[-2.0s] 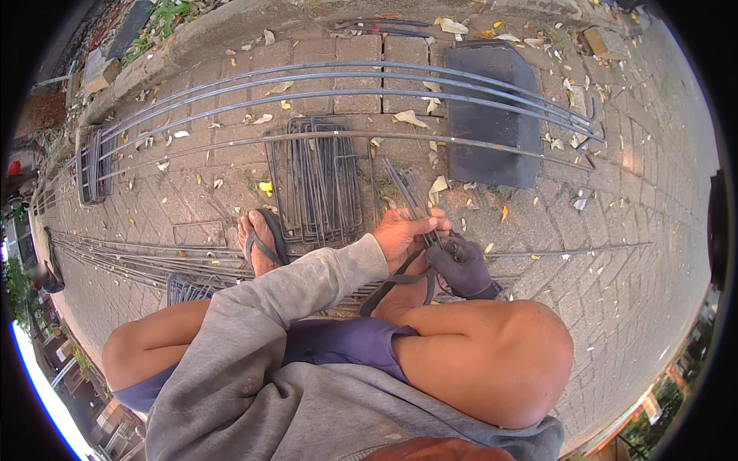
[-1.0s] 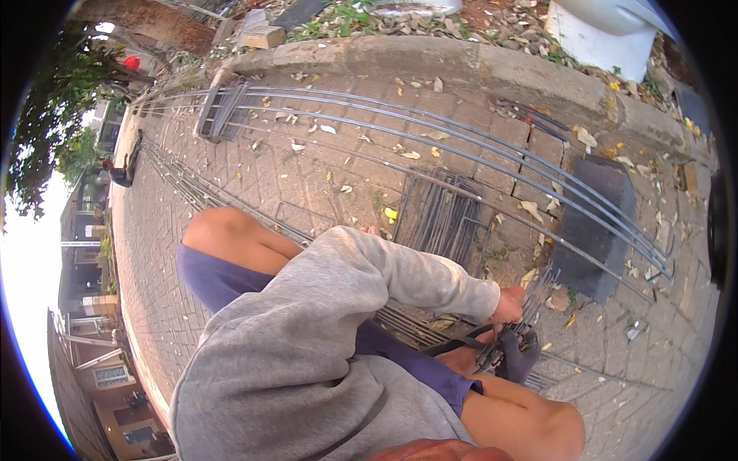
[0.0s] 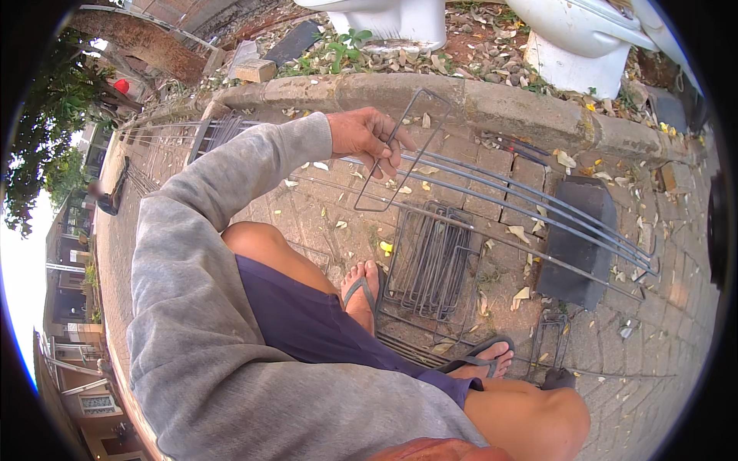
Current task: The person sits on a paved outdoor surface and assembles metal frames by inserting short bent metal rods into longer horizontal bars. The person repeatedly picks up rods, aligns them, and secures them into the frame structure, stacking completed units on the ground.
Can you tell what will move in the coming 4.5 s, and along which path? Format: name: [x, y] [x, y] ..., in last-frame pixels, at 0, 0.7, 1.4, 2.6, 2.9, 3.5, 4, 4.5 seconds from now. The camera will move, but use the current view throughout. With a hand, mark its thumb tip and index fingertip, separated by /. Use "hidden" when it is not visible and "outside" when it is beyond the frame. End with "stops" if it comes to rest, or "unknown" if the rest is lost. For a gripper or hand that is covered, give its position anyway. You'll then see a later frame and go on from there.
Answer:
bundle of rectangular steel stirrups: [401, 151] [304, 248] [430, 254] [446, 298] [465, 309] [474, 313] [463, 310] [464, 307]
rectangular steel stirrup: hidden hidden hidden [528, 325] [584, 334] [511, 326] hidden hidden
rectangular steel stirrup: hidden hidden hidden hidden hidden hidden [510, 335] [498, 313]
left hand: [390, 156]/[411, 155] [306, 244]/[309, 247] [443, 276]/[453, 278] [447, 302]/[466, 292] [466, 319]/[483, 308] [475, 322]/[491, 311] [462, 319]/[477, 308] [467, 310]/[480, 300]
right hand: [568, 353]/[568, 356] [436, 278]/[452, 278] [505, 278]/[505, 283] [524, 328]/[525, 329] [591, 357]/[587, 352] [536, 331]/[529, 336] [505, 332]/[513, 330] [514, 336]/[512, 336]

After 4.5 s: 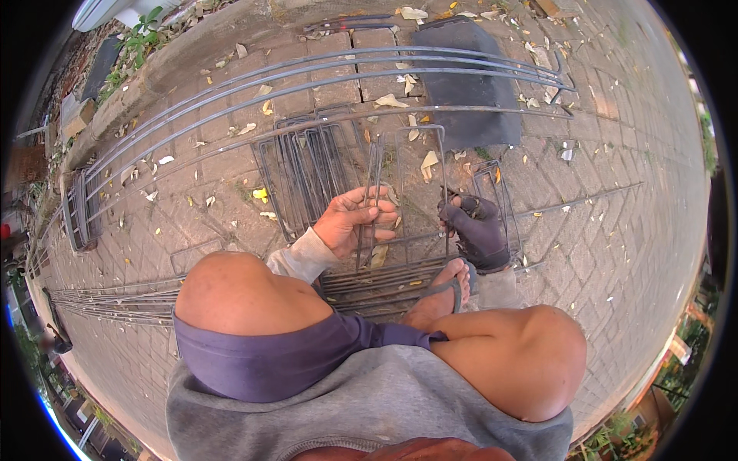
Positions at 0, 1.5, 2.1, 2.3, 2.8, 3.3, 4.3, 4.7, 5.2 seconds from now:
bundle of rectangular steel stirrups: [371, 207] [383, 209] [376, 217] [377, 217] [373, 213] [373, 217] [368, 215] [325, 216] [317, 216]
rectangular steel stirrup: hidden hidden [484, 207] [487, 208] [418, 206] hidden hidden hidden hidden
rectangular steel stirrup: hidden hidden hidden hidden [501, 218] [497, 213] [385, 215] hidden hidden
rectangular steel stirrup: hidden hidden hidden hidden hidden hidden hidden [363, 180] [403, 185]
left hand: [376, 209]/[385, 191] [386, 220]/[388, 201] [384, 221]/[384, 202] [384, 223]/[384, 205] [379, 218]/[381, 204] [382, 220]/[381, 204] [376, 221]/[375, 202] [329, 224]/[330, 196] [324, 217]/[323, 196]
right hand: [446, 209]/[443, 211] [489, 212]/[488, 213] [469, 209]/[474, 210] [478, 212]/[481, 213] [449, 215]/[442, 219] [486, 215]/[495, 209] [407, 208]/[402, 216] [376, 192]/[387, 188] [431, 211]/[434, 219]

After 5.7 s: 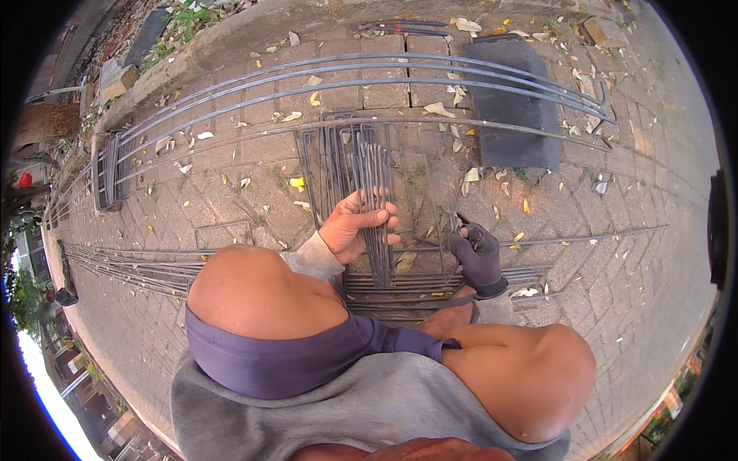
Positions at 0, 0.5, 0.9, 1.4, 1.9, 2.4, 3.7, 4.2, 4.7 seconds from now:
bundle of rectangular steel stirrups: [375, 211] [373, 213] [368, 213] [365, 211] [358, 214] [337, 216] [328, 217] [342, 217] [345, 214]
rectangular steel stirrup: [444, 219] [414, 211] hidden hidden hidden hidden hidden hidden hidden
rectangular steel stirrup: hidden hidden hidden hidden hidden hidden hidden [371, 179] [391, 206]
left hand: [383, 213]/[384, 194] [380, 211]/[381, 195] [381, 214]/[380, 195] [377, 211]/[376, 193] [368, 213]/[369, 195] [347, 214]/[346, 193] [337, 211]/[333, 194] [347, 215]/[345, 196] [353, 211]/[351, 194]
right hand: [454, 236]/[456, 243] [433, 241]/[436, 243] [425, 209]/[441, 211] [424, 241]/[428, 239] [434, 224]/[426, 231] [379, 206]/[392, 204] [366, 189]/[379, 189] [369, 184]/[379, 186] [409, 249]/[416, 249]

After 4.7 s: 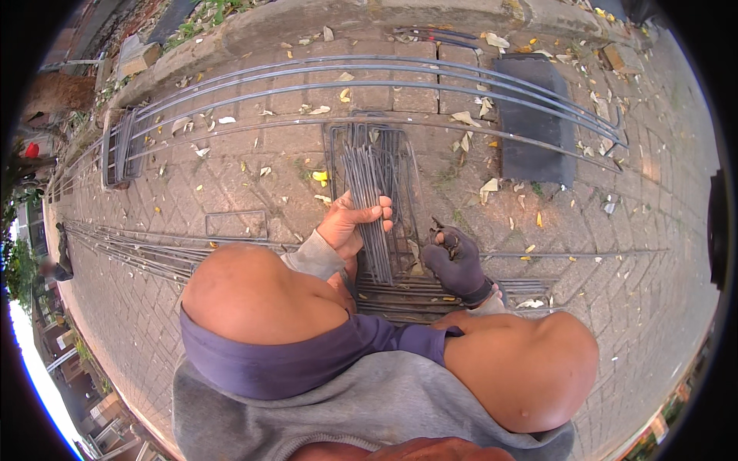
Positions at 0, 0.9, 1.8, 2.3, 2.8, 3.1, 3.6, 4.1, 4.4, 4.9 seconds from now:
bundle of rectangular steel stirrups: [368, 211] [362, 214] [364, 212] [354, 216] [340, 217] [347, 214] [355, 219] [321, 215] [337, 216] [337, 215]
rectangular steel stirrup: hidden [401, 194] [413, 209] [373, 219] hidden hidden hidden hidden hidden hidden
rectangular steel stirrup: hidden hidden hidden hidden [381, 168] [420, 205] [391, 218] hidden hidden hidden
rectangular steel stirrup: hidden hidden hidden hidden hidden hidden hidden [376, 167] [378, 170] [412, 187]
left hand: [377, 209]/[375, 192] [365, 212]/[365, 192] [372, 210]/[371, 191] [363, 215]/[359, 197] [348, 216]/[347, 200] [354, 211]/[355, 199] [359, 218]/[361, 203] [327, 210]/[327, 197] [340, 208]/[343, 199] [343, 207]/[342, 195]
right hand: [429, 251]/[436, 252] [412, 229]/[414, 238] [433, 246]/[439, 247] [382, 219]/[387, 225] [383, 177]/[391, 181] [438, 230]/[436, 232] [423, 226]/[413, 236] [361, 185]/[374, 185] [365, 193]/[374, 193] [435, 222]/[438, 224]

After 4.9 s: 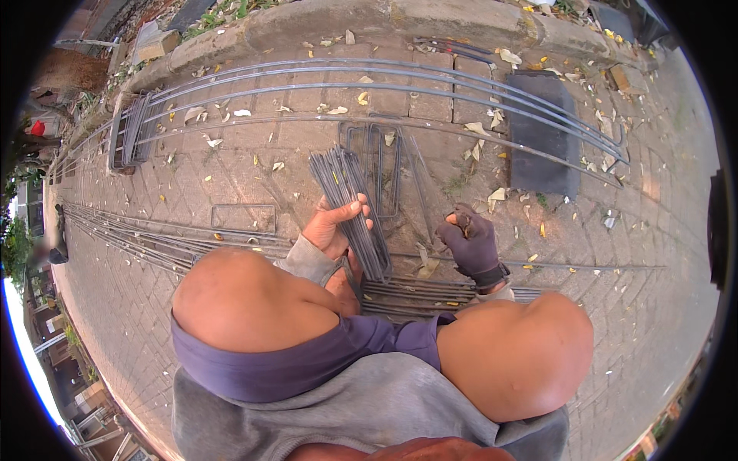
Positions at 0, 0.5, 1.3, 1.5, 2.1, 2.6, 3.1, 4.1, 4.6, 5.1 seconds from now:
bundle of rectangular steel stirrups: [351, 212] [383, 215] [350, 208] [347, 211] [368, 214] [359, 215] [333, 219] [385, 222] [398, 203] [426, 215]
rectangular steel stirrup: [424, 190] [446, 226] hidden hidden hidden hidden hidden hidden hidden hidden
rectangular steel stirrup: hidden hidden [390, 175] [391, 178] [418, 213] [392, 220] hidden hidden hidden hidden
rectangular steel stirrup: hidden hidden hidden hidden hidden hidden [383, 170] [494, 206] [493, 223] [467, 183]
left hand: [358, 205]/[356, 193] [395, 215]/[393, 197] [359, 201]/[358, 191] [357, 204]/[358, 195] [377, 206]/[378, 197] [364, 216]/[362, 197] [335, 223]/[335, 206] [388, 223]/[389, 204] [405, 201]/[403, 187] [430, 231]/[435, 200]
right hand: [445, 225]/[448, 227] [451, 251]/[452, 255] [394, 217]/[406, 210] [410, 216]/[417, 214] [439, 241]/[442, 251] [417, 224]/[413, 235] [372, 206]/[376, 210] [520, 245]/[515, 251] [532, 287]/[529, 286] [512, 238]/[490, 232]

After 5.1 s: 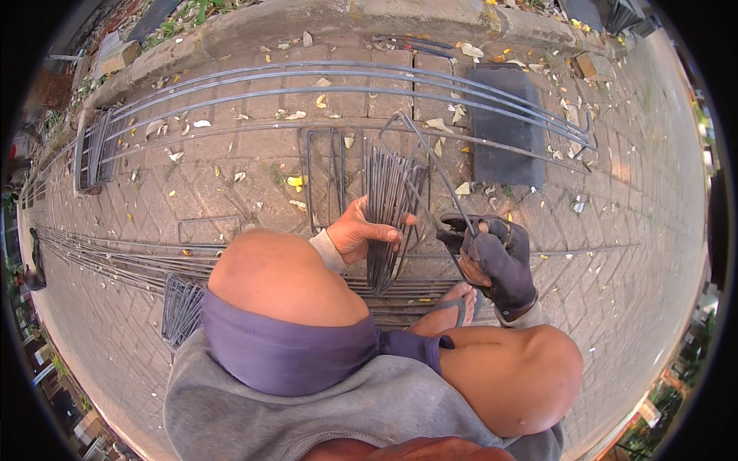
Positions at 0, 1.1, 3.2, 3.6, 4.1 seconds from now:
bundle of rectangular steel stirrups: [390, 217] [407, 206] [333, 197] [288, 186] [321, 199]
rectangular steel stirrup: [429, 184] [446, 179] hidden hidden hidden
rectangular steel stirrup: hidden hidden [486, 151] [409, 188] [431, 183]
left hand: [395, 233]/[399, 201] [428, 206]/[426, 194] [341, 203]/[338, 172] [277, 178]/[271, 155] [323, 186]/[323, 166]
right hand: [478, 236]/[455, 232] [467, 208]/[463, 219] [489, 200]/[492, 181] [428, 228]/[433, 219] [451, 221]/[452, 209]

